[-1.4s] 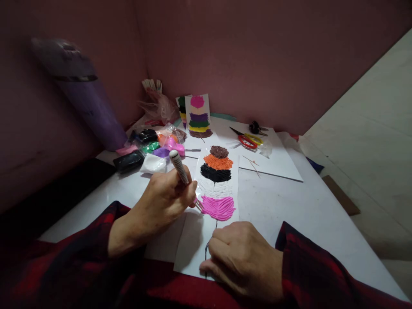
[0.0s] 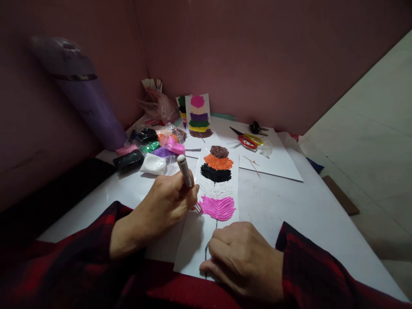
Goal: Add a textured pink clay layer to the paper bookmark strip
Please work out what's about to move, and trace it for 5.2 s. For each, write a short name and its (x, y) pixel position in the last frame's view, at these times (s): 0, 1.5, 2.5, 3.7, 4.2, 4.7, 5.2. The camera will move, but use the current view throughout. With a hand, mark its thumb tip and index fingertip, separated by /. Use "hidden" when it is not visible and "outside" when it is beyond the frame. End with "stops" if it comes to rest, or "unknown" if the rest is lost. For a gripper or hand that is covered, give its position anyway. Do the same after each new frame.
metal fork with striped handle: (190, 183) (185, 179) (195, 187) (197, 191) (193, 188) (196, 191) (193, 189)
left hand: (196, 186)/(193, 199) (194, 183)/(191, 194) (200, 191)/(198, 202) (205, 194)/(203, 207) (200, 192)/(197, 205) (203, 195)/(202, 209) (199, 191)/(197, 205)

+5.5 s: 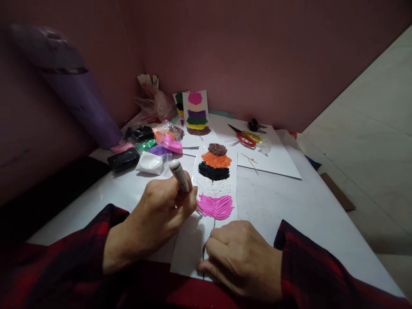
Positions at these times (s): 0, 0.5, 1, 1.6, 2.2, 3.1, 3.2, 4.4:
metal fork with striped handle: (186, 188) (192, 188) (189, 183) (185, 178) (184, 175) (180, 175) (179, 175) (182, 177)
left hand: (194, 188)/(190, 201) (201, 190)/(198, 203) (196, 186)/(193, 197) (192, 181)/(189, 192) (191, 179)/(187, 189) (189, 177)/(186, 187) (189, 176)/(185, 186) (187, 179)/(184, 191)

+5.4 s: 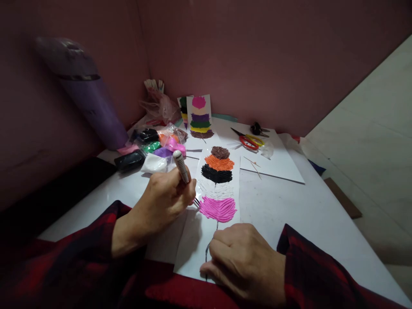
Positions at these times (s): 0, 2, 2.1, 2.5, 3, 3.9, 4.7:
metal fork with striped handle: (186, 179) (189, 181) (189, 180) (194, 184) (193, 182) (186, 176) (190, 181)
left hand: (192, 182)/(190, 194) (196, 182)/(192, 192) (197, 182)/(194, 192) (202, 186)/(199, 195) (199, 184)/(196, 193) (194, 178)/(191, 187) (200, 183)/(199, 191)

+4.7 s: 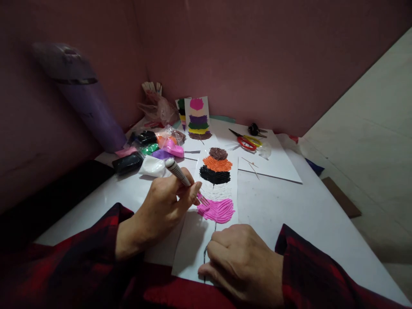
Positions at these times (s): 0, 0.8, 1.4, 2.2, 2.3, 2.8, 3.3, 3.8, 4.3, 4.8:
metal fork with striped handle: (187, 183) (196, 190) (189, 181) (179, 174) (184, 181) (183, 180) (187, 184) (186, 182) (173, 177) (203, 300)
left hand: (197, 185)/(197, 193) (205, 193)/(203, 203) (196, 184)/(193, 194) (191, 177)/(189, 185) (196, 183)/(195, 195) (191, 184)/(191, 197) (193, 187)/(189, 200) (192, 185)/(188, 197) (190, 179)/(188, 190) (224, 265)/(221, 272)
right hand: (200, 266)/(216, 268) (201, 267)/(216, 267) (200, 267)/(217, 269) (201, 264)/(217, 268) (201, 266)/(218, 269) (200, 266)/(217, 268) (200, 266)/(217, 269) (200, 266)/(217, 268) (200, 271)/(221, 274) (222, 253)/(216, 239)

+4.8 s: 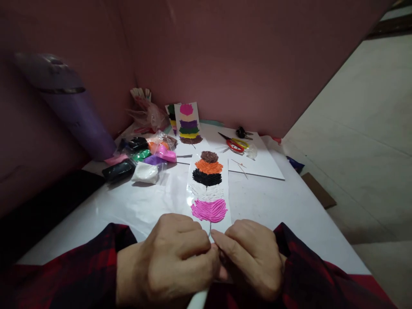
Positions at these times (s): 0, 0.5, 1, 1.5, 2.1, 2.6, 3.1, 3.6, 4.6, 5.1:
metal fork with striped handle: (202, 292) (263, 195) (249, 192) (246, 193) (246, 189) (247, 186) (249, 185) (261, 200) (250, 208) (253, 205)
left hand: (219, 257)/(217, 265) (219, 282)/(215, 275) (212, 265)/(216, 278) (210, 260)/(214, 277) (213, 267)/(216, 279) (208, 266)/(213, 271) (211, 260)/(218, 269) (210, 264)/(215, 271) (208, 263)/(218, 266) (209, 263)/(219, 265)
right hand: (217, 249)/(211, 237) (231, 198)/(230, 205) (223, 201)/(228, 206) (221, 203)/(226, 207) (223, 199)/(228, 204) (227, 196)/(230, 201) (230, 194)/(233, 199) (231, 201)/(237, 207) (221, 213)/(224, 219) (227, 209)/(230, 217)

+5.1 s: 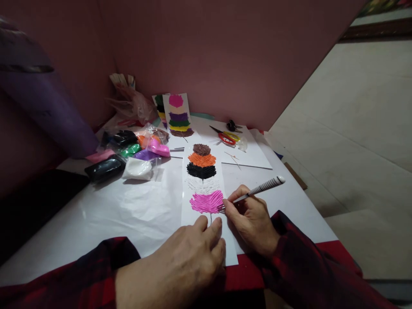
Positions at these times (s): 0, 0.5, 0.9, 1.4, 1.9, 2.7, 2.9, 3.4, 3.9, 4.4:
right hand: (226, 199)/(230, 207) (230, 195)/(236, 202) (226, 201)/(232, 208) (228, 200)/(234, 206) (230, 197)/(237, 203) (229, 198)/(235, 203) (232, 196)/(238, 202) (228, 201)/(234, 206) (232, 198)/(238, 205) (229, 200)/(235, 207)

